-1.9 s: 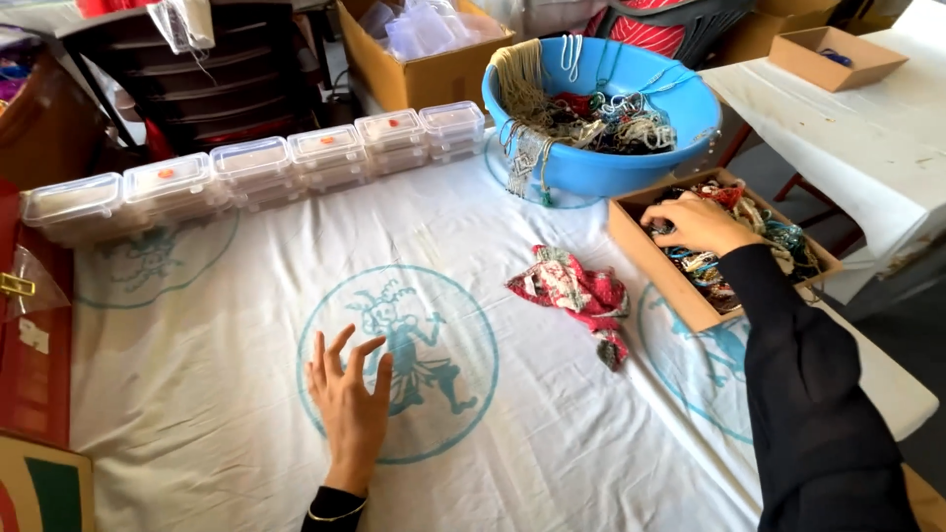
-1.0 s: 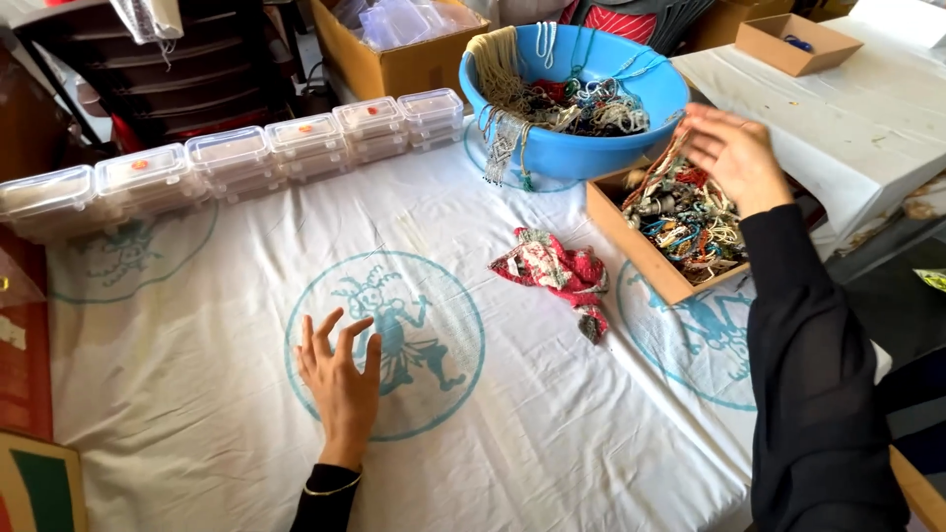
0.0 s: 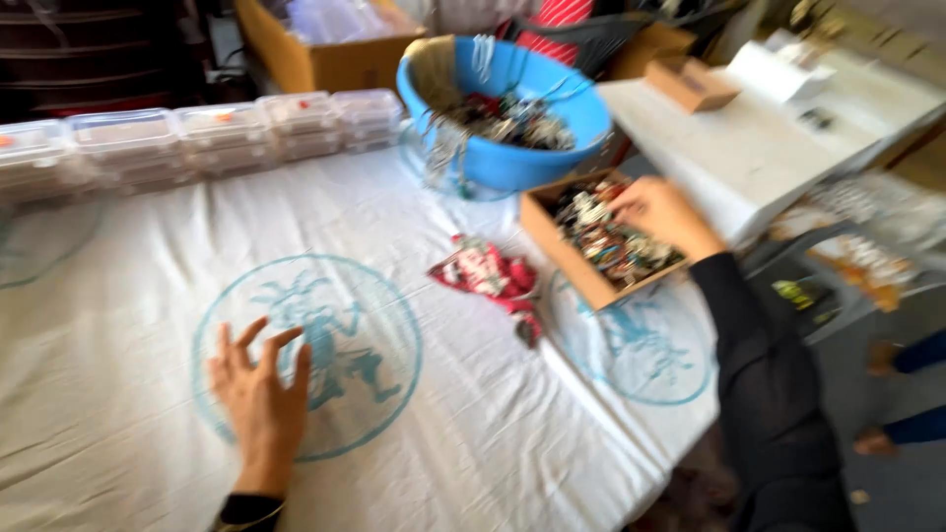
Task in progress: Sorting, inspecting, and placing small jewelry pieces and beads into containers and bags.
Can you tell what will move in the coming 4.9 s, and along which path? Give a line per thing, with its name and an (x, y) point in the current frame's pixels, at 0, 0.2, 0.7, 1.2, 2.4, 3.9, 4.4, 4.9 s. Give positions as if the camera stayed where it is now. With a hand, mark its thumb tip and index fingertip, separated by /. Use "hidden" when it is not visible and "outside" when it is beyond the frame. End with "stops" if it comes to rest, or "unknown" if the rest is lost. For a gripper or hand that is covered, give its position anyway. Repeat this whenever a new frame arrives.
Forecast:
dark red bead necklace: (603, 219) (615, 238) (510, 173) (294, 320) (297, 352) (246, 290) (276, 295) (285, 285)
left hand: (314, 345)/(304, 332) (319, 343)/(308, 329) (284, 339)/(272, 318) (296, 336)/(305, 319) (299, 333)/(294, 322) (116, 316)/(113, 325) (157, 336)/(152, 322) (152, 333)/(149, 328)
right hand: (629, 211)/(621, 201) (629, 240)/(613, 231) (504, 135)/(499, 121) (321, 273)/(308, 261) (279, 290)/(259, 269) (350, 271)/(335, 263) (371, 259)/(360, 247) (388, 246)/(378, 235)

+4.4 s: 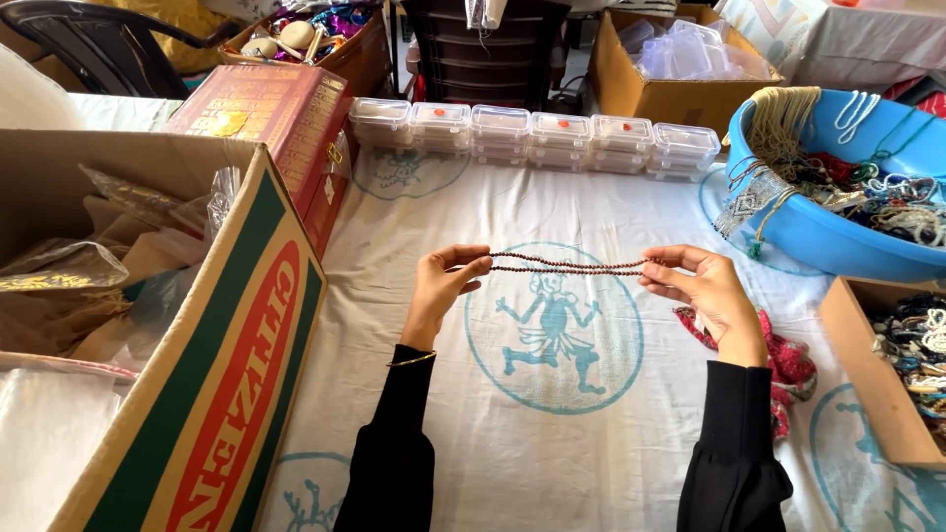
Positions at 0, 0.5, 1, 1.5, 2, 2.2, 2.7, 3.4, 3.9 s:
dark red bead necklace: (566, 266) (576, 261) (584, 283) (595, 309) (591, 311) (587, 306) (579, 300) stops
red patterned cloth: (780, 366) (780, 366) (780, 366) (780, 366) (780, 366) (738, 329) (752, 333) (725, 331) (710, 326)
left hand: (488, 258)/(486, 249) (486, 255)/(484, 252) (503, 285)/(499, 282) (532, 318)/(524, 314) (533, 328)/(521, 315) (529, 326)/(520, 313) (525, 318)/(518, 316) (521, 314)/(514, 315) (518, 307)/(516, 304)
right hand: (653, 270)/(646, 257) (674, 265)/(667, 253) (674, 279)/(669, 268) (660, 292)/(661, 282) (686, 284)/(694, 270) (718, 304)/(734, 280) (688, 286)/(690, 273) (684, 292)/(673, 269) (654, 291)/(654, 281)

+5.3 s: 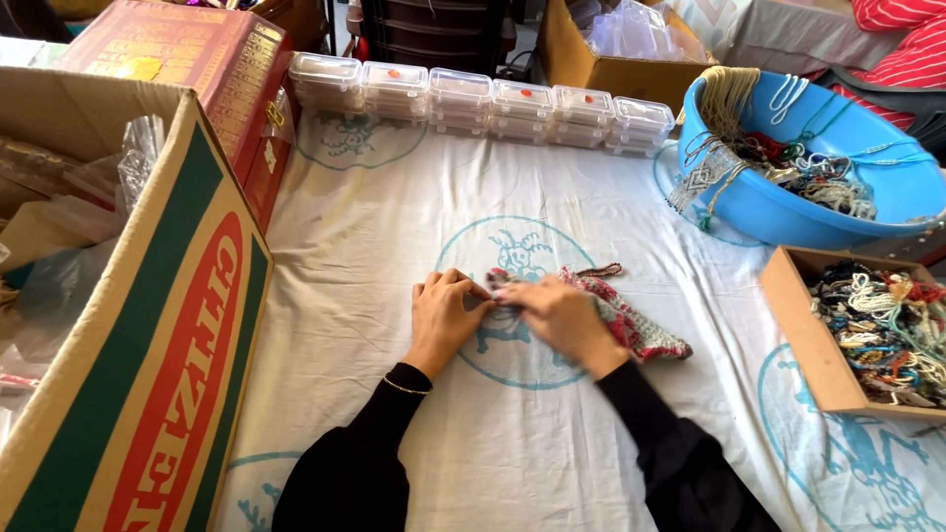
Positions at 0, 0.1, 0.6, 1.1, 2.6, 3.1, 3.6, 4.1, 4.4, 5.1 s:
red patterned cloth: (618, 315) (608, 310) (643, 305) (659, 295) (618, 310) (616, 313) (643, 290) (614, 321) (646, 316) (640, 309)
left hand: (491, 306)/(482, 298) (493, 307)/(484, 300) (492, 303)/(486, 291) (488, 300)/(487, 293) (492, 309)/(479, 295) (483, 309)/(477, 274) (488, 309)/(482, 291) (489, 310)/(479, 306) (492, 307)/(482, 304) (489, 297)/(487, 290)
right hand: (522, 307)/(506, 293) (568, 292)/(558, 280) (617, 281)/(607, 263) (621, 270)/(617, 259) (579, 278)/(573, 269) (507, 310)/(497, 295) (613, 272)/(604, 263) (572, 292)/(555, 284) (637, 273)/(621, 262) (620, 250)/(621, 244)

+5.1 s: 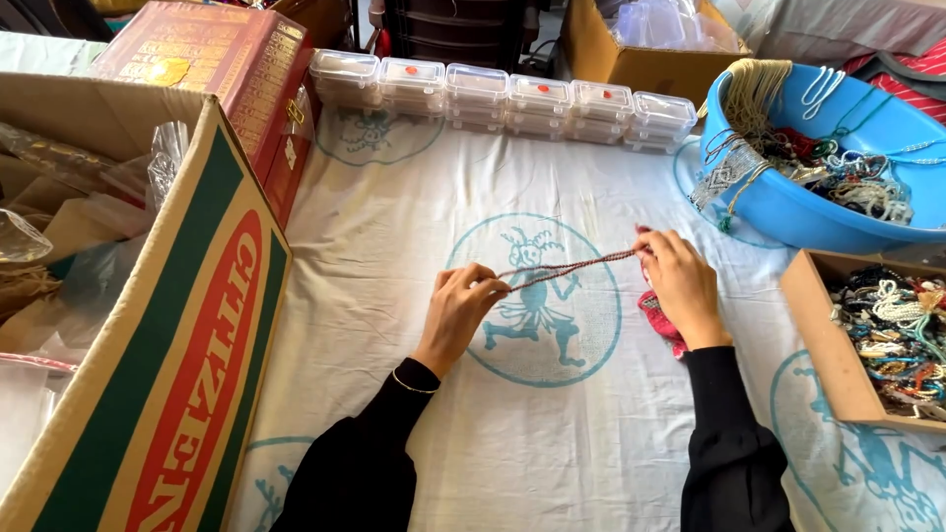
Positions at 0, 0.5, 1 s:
dark red bead necklace: (568, 267) (545, 283) (539, 287)
right hand: (642, 251)/(643, 245) (579, 265)/(574, 245) (585, 282)/(562, 269)

